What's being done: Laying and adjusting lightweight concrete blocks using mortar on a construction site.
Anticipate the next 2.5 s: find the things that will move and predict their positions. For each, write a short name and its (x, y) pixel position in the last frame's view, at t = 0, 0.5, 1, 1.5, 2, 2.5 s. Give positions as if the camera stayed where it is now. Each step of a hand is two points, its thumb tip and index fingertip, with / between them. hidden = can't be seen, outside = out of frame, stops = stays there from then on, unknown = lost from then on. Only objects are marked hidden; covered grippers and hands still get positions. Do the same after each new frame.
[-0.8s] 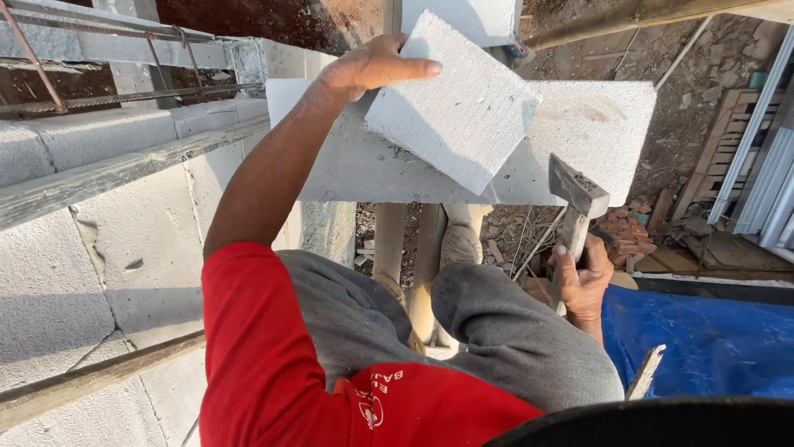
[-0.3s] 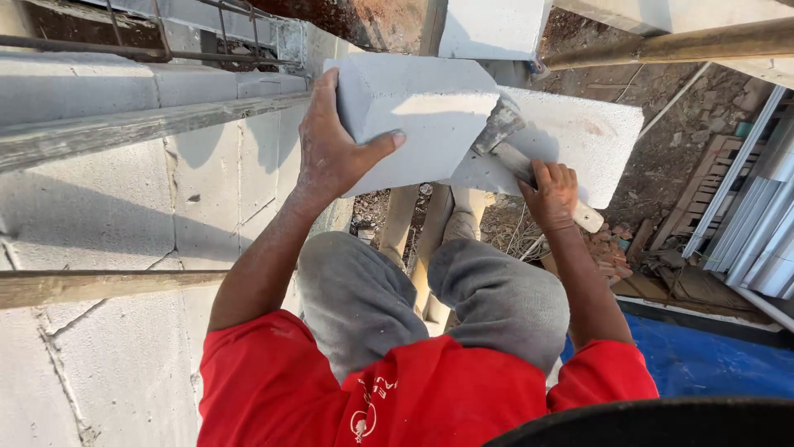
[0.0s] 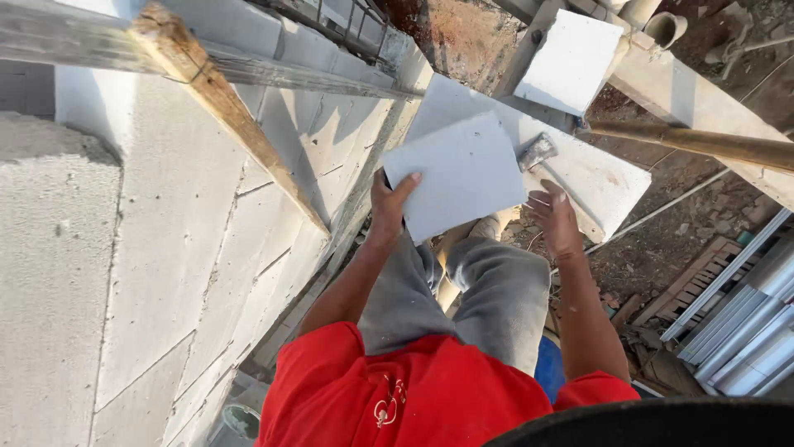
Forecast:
small cut concrete block: (455, 176) (386, 217) (269, 308) hidden hidden hidden
left hand: (416, 176)/(404, 162) (330, 296)/(339, 250) outside unknown
right hand: (560, 188)/(545, 179) (428, 253)/(462, 182) (356, 288)/(366, 221) (539, 262)/(514, 245) (629, 348)/(622, 335) (655, 367)/(650, 357)

